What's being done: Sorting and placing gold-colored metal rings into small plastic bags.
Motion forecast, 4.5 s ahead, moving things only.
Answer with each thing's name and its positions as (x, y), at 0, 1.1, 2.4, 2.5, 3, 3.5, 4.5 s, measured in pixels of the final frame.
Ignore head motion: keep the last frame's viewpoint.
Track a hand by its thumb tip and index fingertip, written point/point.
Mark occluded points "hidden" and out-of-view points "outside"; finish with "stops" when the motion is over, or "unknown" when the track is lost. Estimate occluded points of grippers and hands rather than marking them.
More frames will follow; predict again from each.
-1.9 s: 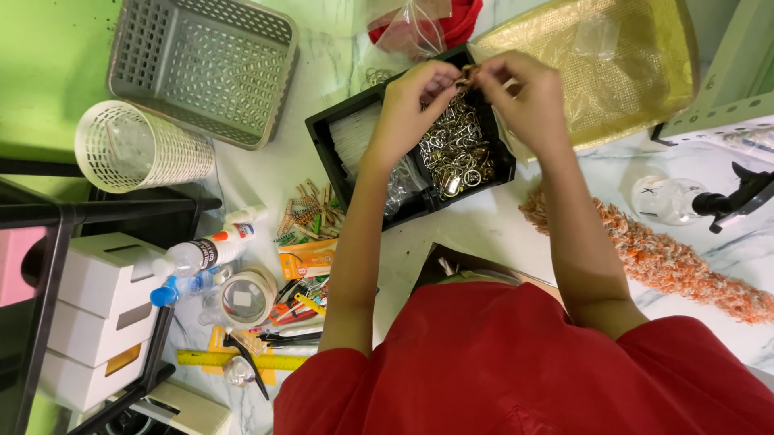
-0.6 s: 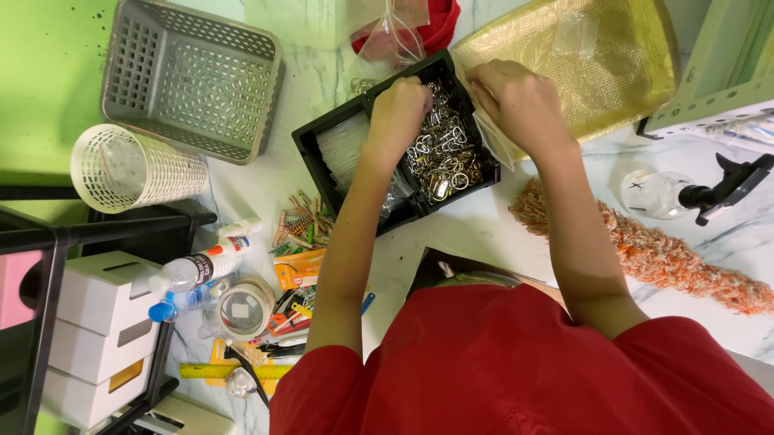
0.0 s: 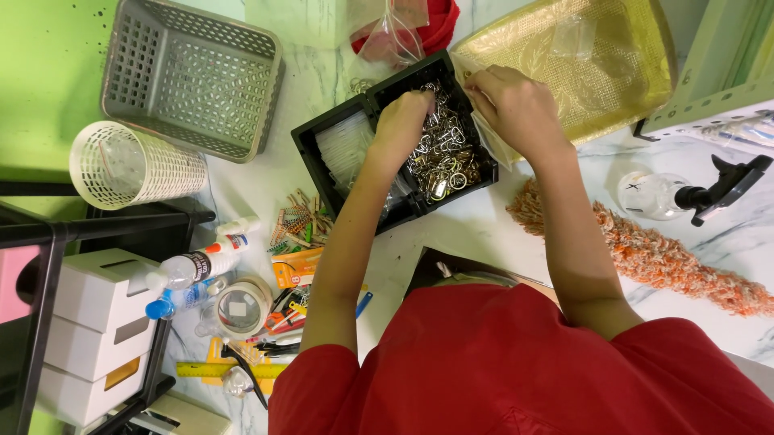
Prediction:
flat gold metal clip: hidden hidden (468, 143) (462, 133) (465, 111) (469, 82) (480, 91)
left hand: (418, 116)/(426, 109) (450, 78)/(446, 70) (460, 140)/(459, 134) (458, 130)/(456, 121) (460, 100)/(459, 93) (463, 79)/(464, 67) (453, 151)/(456, 151)
right hand: (470, 91)/(474, 86) (498, 83)/(487, 75) stops

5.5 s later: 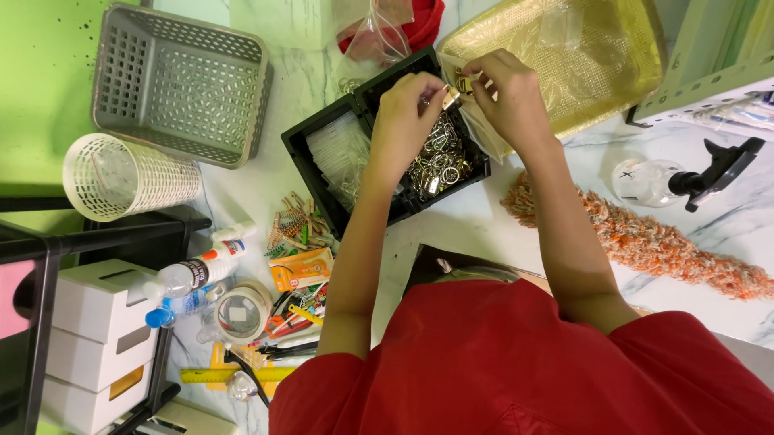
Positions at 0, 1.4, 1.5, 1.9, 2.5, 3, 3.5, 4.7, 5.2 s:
left hand: (444, 95)/(440, 89) (435, 132)/(431, 124) (439, 117)/(433, 110) (451, 77)/(448, 60) (425, 171)/(426, 159) (427, 129)/(430, 121) (430, 97)/(429, 82) (394, 113)/(399, 112) (423, 135)/(421, 119)
right hand: (477, 79)/(468, 74) (470, 81)/(462, 69) (471, 81)/(463, 70) (476, 77)/(474, 56) (471, 74)/(464, 63) (470, 76)/(466, 73) stops

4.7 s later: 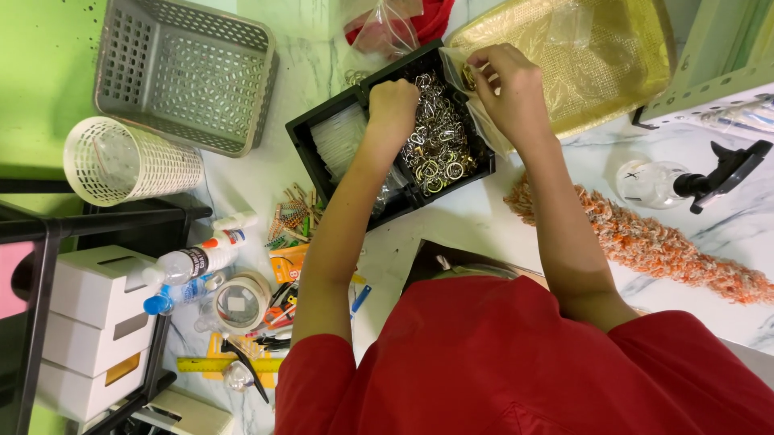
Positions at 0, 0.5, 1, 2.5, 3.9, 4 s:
clear plastic bag of gold clasps: (480, 110) (480, 109) (481, 110) (473, 88) stops
clear plastic bag of silver hooks: (387, 186) (387, 186) (387, 186) (369, 159) (365, 156) (363, 155)
left hand: (399, 106)/(404, 105) (428, 128)/(427, 113) (449, 83)/(449, 69) (362, 148)/(342, 127) (355, 140)/(343, 124) (353, 142)/(341, 126)
right hand: (478, 70)/(472, 66) (477, 71)/(472, 64) (480, 70)/(474, 64) (441, 120)/(439, 118) (368, 133)/(369, 126) (369, 136)/(364, 124)

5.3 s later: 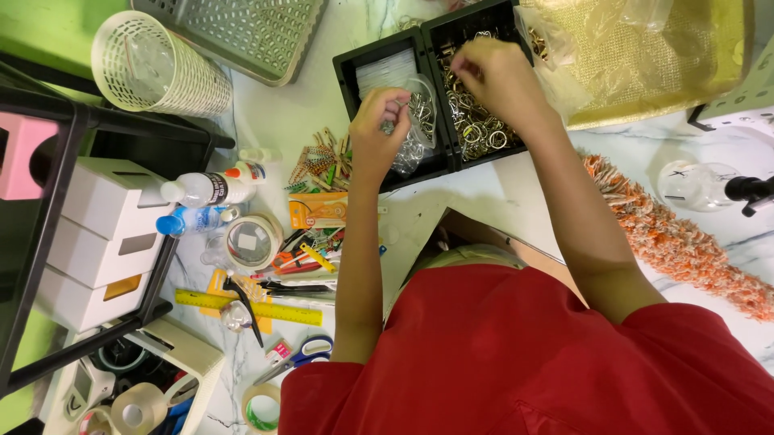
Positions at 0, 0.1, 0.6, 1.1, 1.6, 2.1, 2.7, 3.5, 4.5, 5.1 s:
silver snap hook: hidden hidden hidden (450, 76) (443, 79) (420, 92) hidden hidden hidden hidden
left hand: (405, 109)/(404, 94) (406, 109)/(404, 93) (404, 108)/(402, 92) (405, 109)/(403, 93) (404, 110)/(402, 94) (404, 109)/(402, 95) (393, 116)/(391, 103) (423, 136)/(411, 129) (419, 128)/(417, 118) (417, 130)/(414, 122)
right hand: (457, 68)/(458, 60) (463, 89)/(460, 81) (459, 99)/(461, 91) (455, 80)/(460, 75) (452, 67)/(453, 68) (428, 94)/(423, 81) (444, 97)/(445, 87) (471, 70)/(468, 62) (475, 66)/(480, 63) (456, 105)/(454, 95)

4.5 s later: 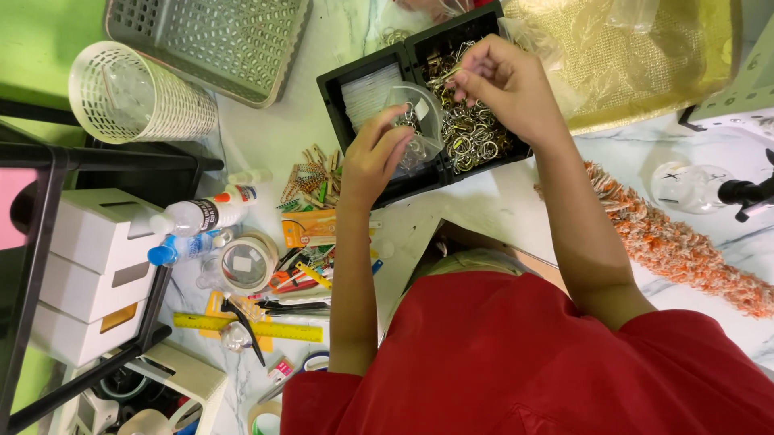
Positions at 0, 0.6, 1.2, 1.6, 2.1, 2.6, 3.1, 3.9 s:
right hand: (461, 74)/(465, 71) (445, 111)/(443, 101) (454, 76)/(457, 66) (435, 92)/(438, 78) (489, 109)/(473, 104) (467, 81)/(476, 78) (463, 75)/(474, 79) (485, 49)/(477, 65)

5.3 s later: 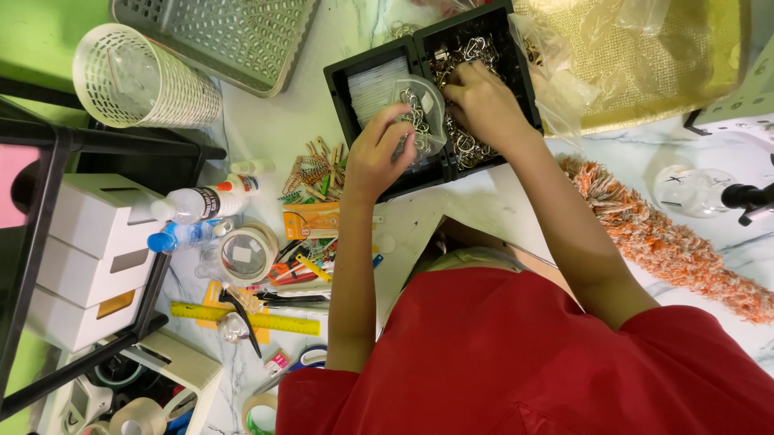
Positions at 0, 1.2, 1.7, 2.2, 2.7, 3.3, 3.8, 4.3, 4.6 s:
right hand: (452, 108)/(449, 92) (469, 68)/(473, 68) (452, 77)/(451, 70) (453, 113)/(454, 96) (450, 75)/(453, 67) (489, 80)/(483, 81) (469, 85)/(471, 80) (437, 102)/(434, 85) (474, 111)/(474, 108)

